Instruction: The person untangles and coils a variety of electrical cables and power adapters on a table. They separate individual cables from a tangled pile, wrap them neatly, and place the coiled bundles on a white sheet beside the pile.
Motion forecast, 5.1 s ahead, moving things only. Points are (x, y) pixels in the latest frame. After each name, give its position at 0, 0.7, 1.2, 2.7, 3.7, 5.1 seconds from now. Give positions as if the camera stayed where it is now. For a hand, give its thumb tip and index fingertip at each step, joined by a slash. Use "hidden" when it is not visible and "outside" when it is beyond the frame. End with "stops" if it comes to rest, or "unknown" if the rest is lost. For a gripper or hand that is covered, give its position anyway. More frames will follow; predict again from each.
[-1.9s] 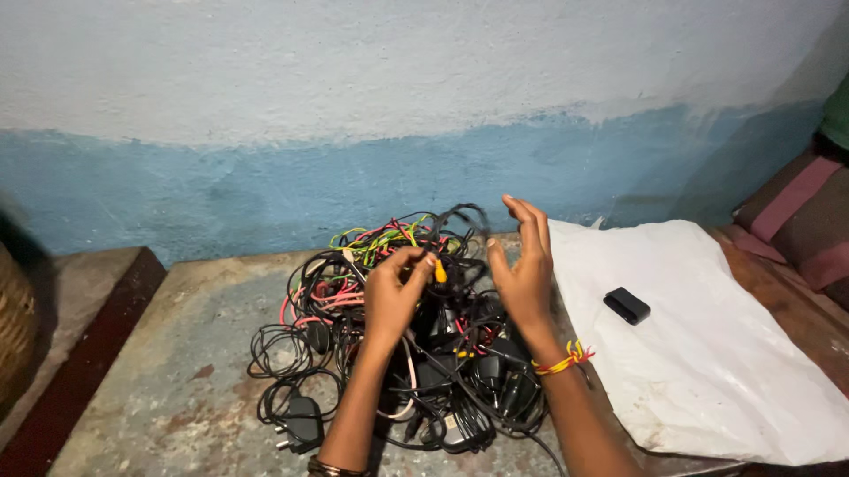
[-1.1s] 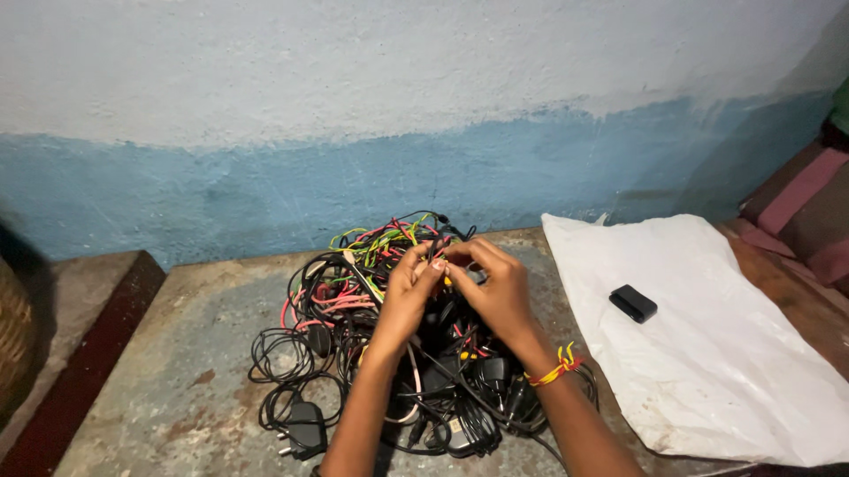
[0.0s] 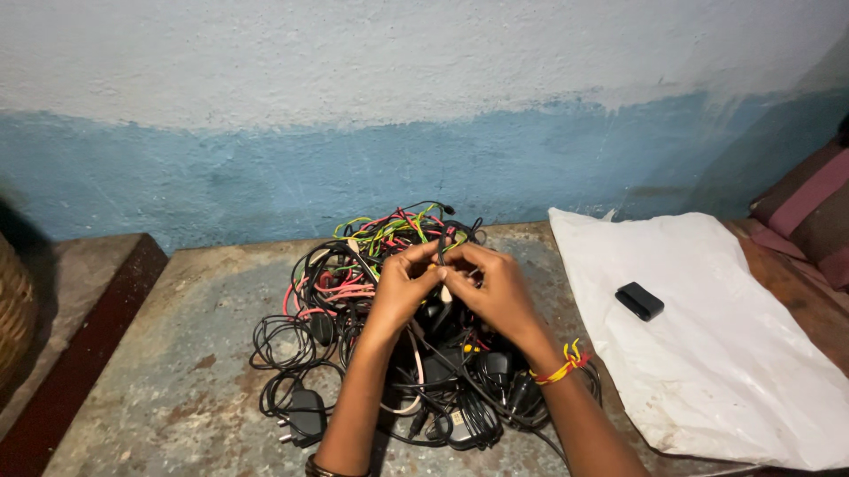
left hand: (445, 268)/(449, 243) (434, 250)/(441, 256) (436, 258)/(443, 247) (439, 256)/(450, 250) (439, 255)/(443, 257) (443, 262)/(446, 257)
right hand: (443, 272)/(447, 260) (454, 256)/(458, 247) (460, 258)/(460, 265) (472, 255)/(471, 245) (462, 258)/(459, 247) (458, 259)/(465, 245)

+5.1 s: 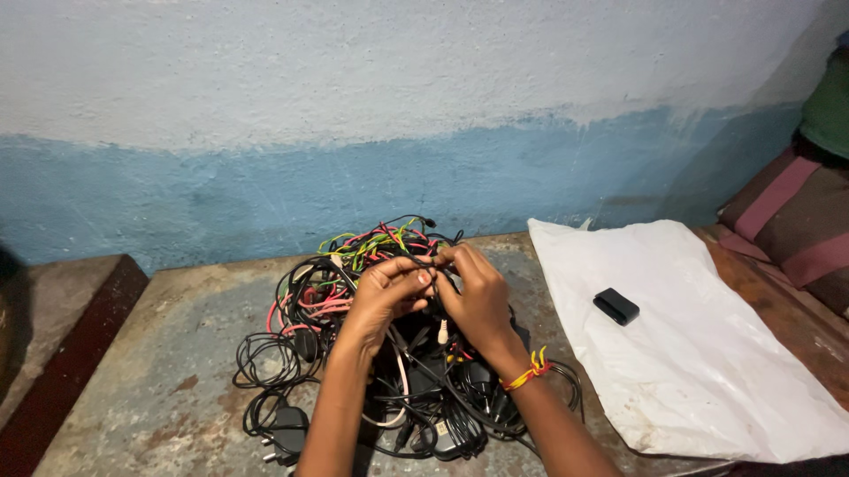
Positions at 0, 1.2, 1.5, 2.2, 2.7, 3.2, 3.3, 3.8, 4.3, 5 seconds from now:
right hand: (437, 270)/(443, 257) (440, 270)/(437, 264) (438, 273)/(434, 258) (442, 270)/(438, 267) (445, 268)/(446, 262) (441, 278)/(438, 272) (440, 277)/(434, 273) (436, 285)/(432, 274) (442, 279)/(436, 274) (447, 274)/(444, 265)

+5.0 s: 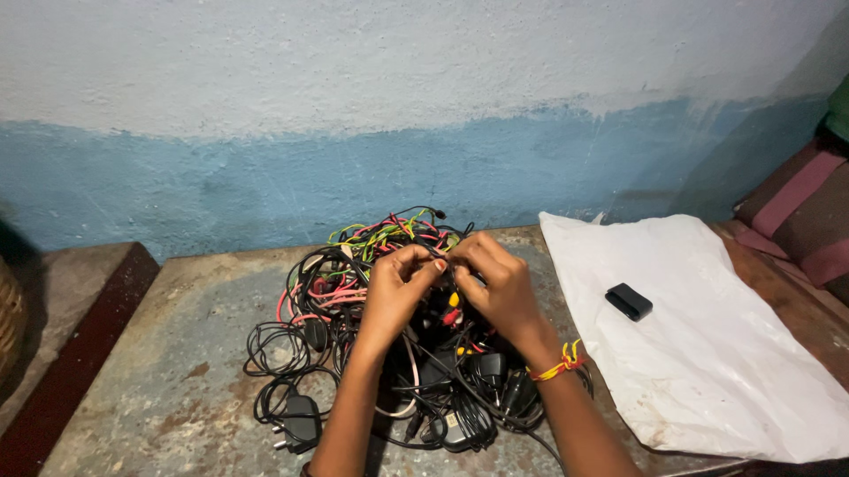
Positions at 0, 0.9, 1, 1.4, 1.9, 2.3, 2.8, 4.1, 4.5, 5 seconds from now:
left hand: (439, 263)/(441, 269) (429, 260)/(435, 252) (429, 259)/(434, 252) (430, 263)/(429, 258) (435, 260)/(437, 258) (430, 258)/(439, 262) (437, 258)/(440, 257) (427, 257)/(431, 262) stops
right hand: (458, 266)/(455, 257) (451, 268)/(444, 254) (447, 274)/(443, 257) (454, 265)/(452, 255) (454, 266)/(447, 261) (458, 258)/(456, 253) (458, 261)/(453, 252) (468, 267)/(461, 264) (444, 280)/(447, 277) (448, 275)/(449, 292)

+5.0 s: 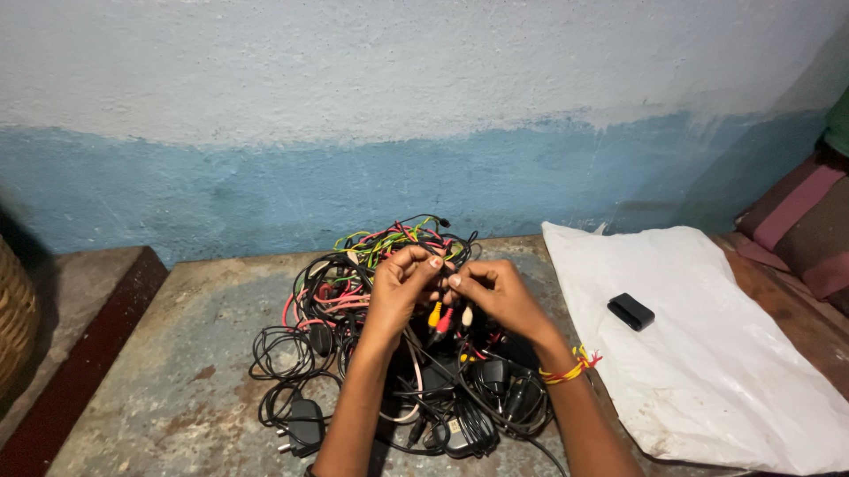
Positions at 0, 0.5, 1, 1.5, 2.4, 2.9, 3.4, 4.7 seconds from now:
right hand: (454, 281)/(455, 298) (462, 274)/(457, 271) (454, 279)/(454, 272) (461, 273)/(462, 270) (458, 276)/(458, 270) (452, 282)/(449, 270) (460, 274)/(458, 266) (450, 282)/(444, 267)

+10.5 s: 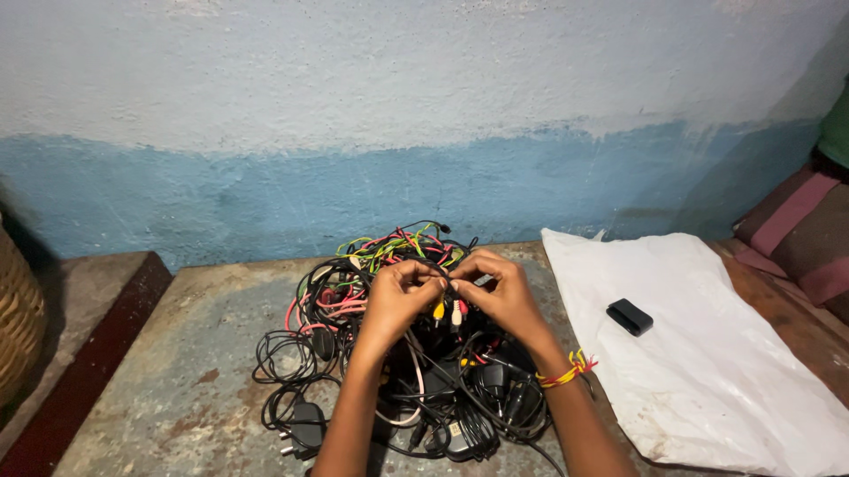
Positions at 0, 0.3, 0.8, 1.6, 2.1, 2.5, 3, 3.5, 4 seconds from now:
right hand: (457, 284)/(456, 279) (455, 287)/(450, 278) (451, 290)/(451, 284) (460, 283)/(456, 277) (456, 287)/(458, 278) (456, 288)/(455, 278) (444, 298)/(444, 279) (450, 286)/(449, 274) (455, 288)/(447, 275)

